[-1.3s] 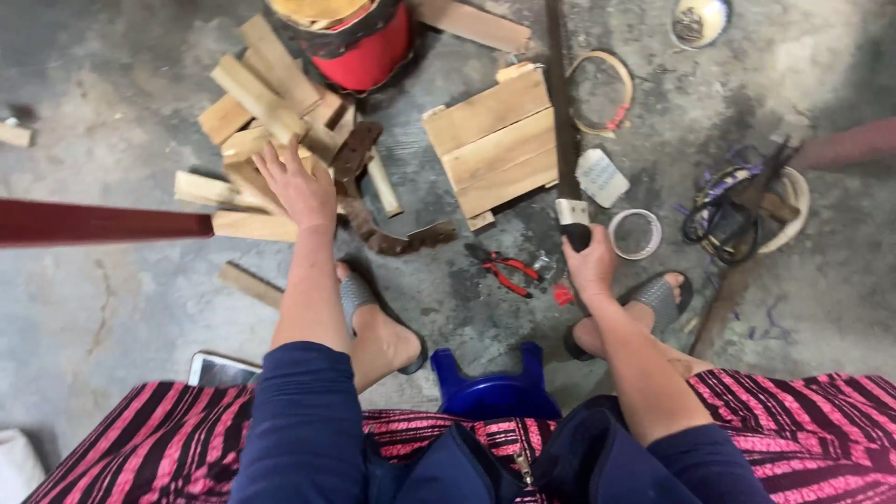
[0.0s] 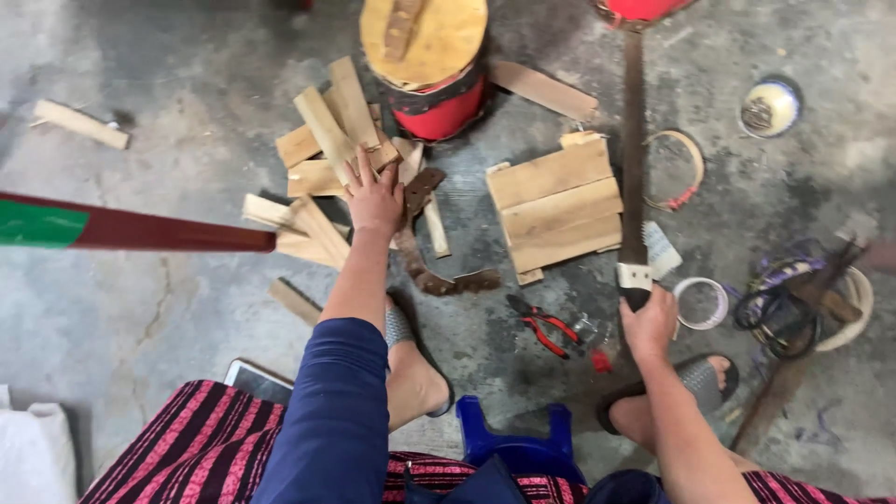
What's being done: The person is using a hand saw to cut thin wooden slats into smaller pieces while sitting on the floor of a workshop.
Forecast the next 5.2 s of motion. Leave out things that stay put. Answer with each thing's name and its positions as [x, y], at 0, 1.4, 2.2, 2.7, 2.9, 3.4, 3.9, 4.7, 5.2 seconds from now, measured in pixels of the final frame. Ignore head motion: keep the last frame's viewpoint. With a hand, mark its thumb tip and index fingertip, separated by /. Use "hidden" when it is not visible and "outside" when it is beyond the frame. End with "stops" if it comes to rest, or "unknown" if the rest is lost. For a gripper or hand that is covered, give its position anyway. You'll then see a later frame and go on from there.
wide pale wooden slat: hidden [396, 192] [378, 176] [388, 192] [392, 190] [386, 180] [338, 176] [357, 187] [357, 187]
curved brown leather strip: [410, 255] [410, 255] [410, 245] [404, 263] [407, 260] [415, 245] [396, 236] [395, 255] [395, 255]
light wooden slat: [326, 133] [273, 126] stops
tan wooden slat: [353, 104] [303, 93] stops
left hand: [402, 186]/[393, 167] [352, 193]/[330, 167] [353, 188]/[340, 185] [380, 226]/[371, 234] [383, 220]/[391, 225] [367, 193]/[386, 193] [330, 204]/[342, 205] [433, 180]/[439, 172] [318, 299]/[289, 302]

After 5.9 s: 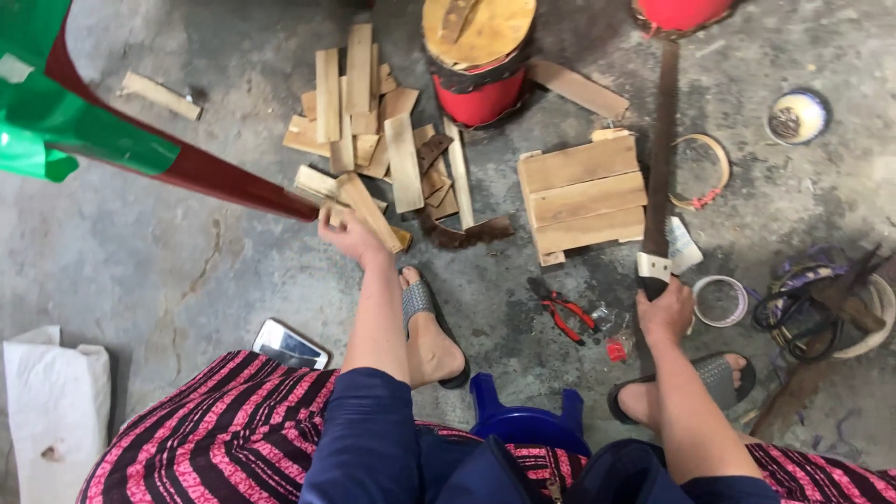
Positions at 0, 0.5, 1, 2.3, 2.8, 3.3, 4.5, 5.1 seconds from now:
hand saw: [661, 171] [680, 181] [688, 182] [685, 161] [646, 157] [614, 164] [577, 155] [578, 156]
short brown wooden slat: [336, 210] [568, 165] [561, 176] [564, 163] [557, 164] [567, 167] [547, 166] [544, 167]
left hand: [348, 207]/[325, 206] [531, 183]/[539, 176] [518, 174]/[523, 166] [567, 167]/[570, 162] [535, 155]/[526, 151] [554, 161]/[549, 160] [553, 155]/[544, 166] [553, 156]/[543, 166]
right hand: [642, 292]/[670, 281] [670, 297]/[692, 287] [677, 295]/[696, 297] [671, 283]/[674, 295] [643, 286]/[654, 296] [625, 288]/[637, 292] [593, 263]/[601, 269] [593, 265]/[604, 272]

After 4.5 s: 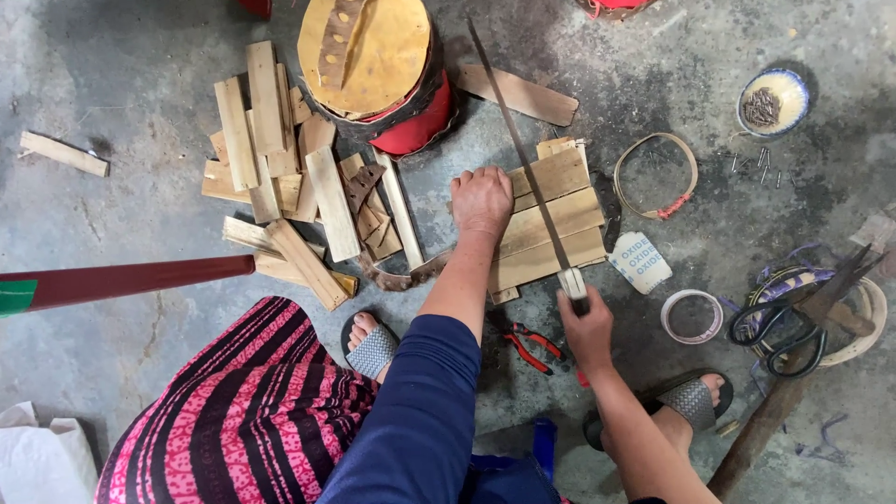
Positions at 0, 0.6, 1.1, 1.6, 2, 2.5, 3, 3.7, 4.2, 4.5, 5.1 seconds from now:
hand saw: [526, 168] [527, 170] [522, 163] [522, 162] [521, 162] [530, 178] [520, 153] [532, 177] [528, 170] [529, 172] [536, 188]
right hand: [556, 290]/[567, 292] [557, 293]/[570, 297] [555, 285]/[568, 283] [554, 287]/[569, 285] [553, 285]/[568, 285] [565, 303]/[579, 307] [552, 280]/[570, 281] [561, 304]/[574, 309] [557, 298]/[572, 301] [560, 298]/[573, 302] [568, 314]/[577, 319]

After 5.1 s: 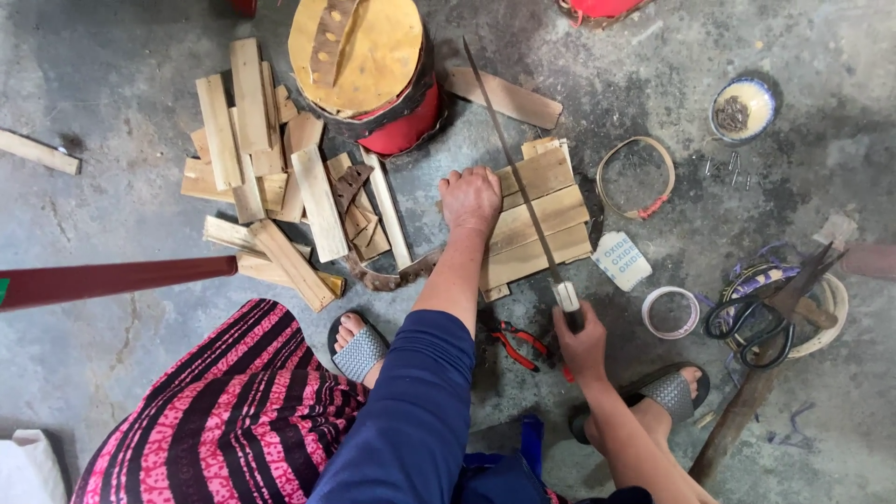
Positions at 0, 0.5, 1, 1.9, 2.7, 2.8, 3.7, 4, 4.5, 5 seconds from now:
hand saw: [521, 185] [511, 156] [519, 182] [519, 187] [524, 193] [522, 186] [518, 176] [531, 208] [526, 194] [519, 179]
right hand: [554, 309]/[562, 314] [544, 278]/[556, 280] [553, 305]/[564, 306] [557, 311]/[562, 312] [559, 319]/[568, 324] [557, 310]/[564, 315] [557, 298]/[568, 305] [567, 330]/[573, 340] [561, 319]/[568, 329] [556, 300]/[564, 310]

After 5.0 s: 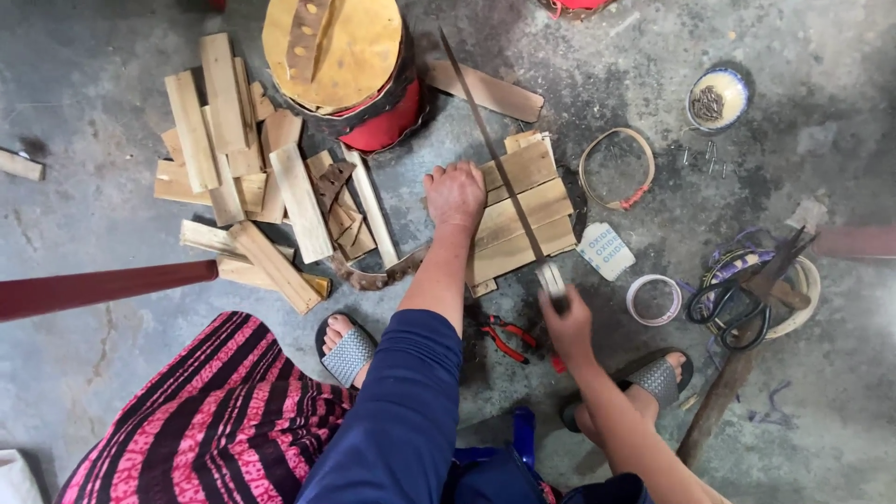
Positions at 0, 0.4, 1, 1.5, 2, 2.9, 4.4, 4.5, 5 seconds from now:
hand saw: [501, 169] [512, 197] [507, 186] [507, 190] [498, 173] [499, 161] [500, 175] [501, 177] [507, 187]
right hand: [540, 290]/[547, 300] [543, 312]/[552, 317] [550, 311]/[556, 314] [552, 315]/[559, 322] [531, 292]/[545, 292] [536, 284]/[548, 291] [539, 299]/[551, 301] [541, 298]/[551, 306] [542, 311]/[549, 313]

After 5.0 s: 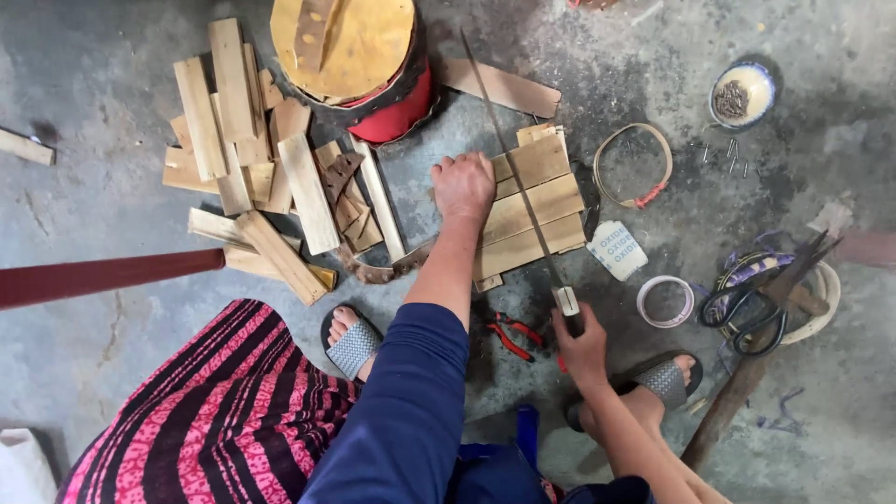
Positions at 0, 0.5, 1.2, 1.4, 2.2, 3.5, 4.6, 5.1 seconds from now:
hand saw: [519, 183] [512, 169] [520, 189] [499, 139] [518, 174] [577, 204] [653, 196] [631, 207]
short brown wooden slat: [473, 176] [473, 177] [473, 178] [472, 177] [471, 165] [481, 192] [656, 345] [692, 389]
left hand: [482, 154]/[474, 165] [481, 155]/[473, 167] [481, 156]/[474, 168] [479, 155]/[471, 168] [481, 144]/[471, 149] [506, 201]/[486, 184] [648, 345]/[694, 312] [682, 405]/[734, 368]
right hand: [553, 310]/[561, 312] [551, 295]/[558, 303] [555, 311]/[562, 324] [534, 266]/[548, 274] [556, 304]/[564, 307] [632, 392]/[633, 374] [643, 362]/[640, 375] [634, 368]/[630, 366]

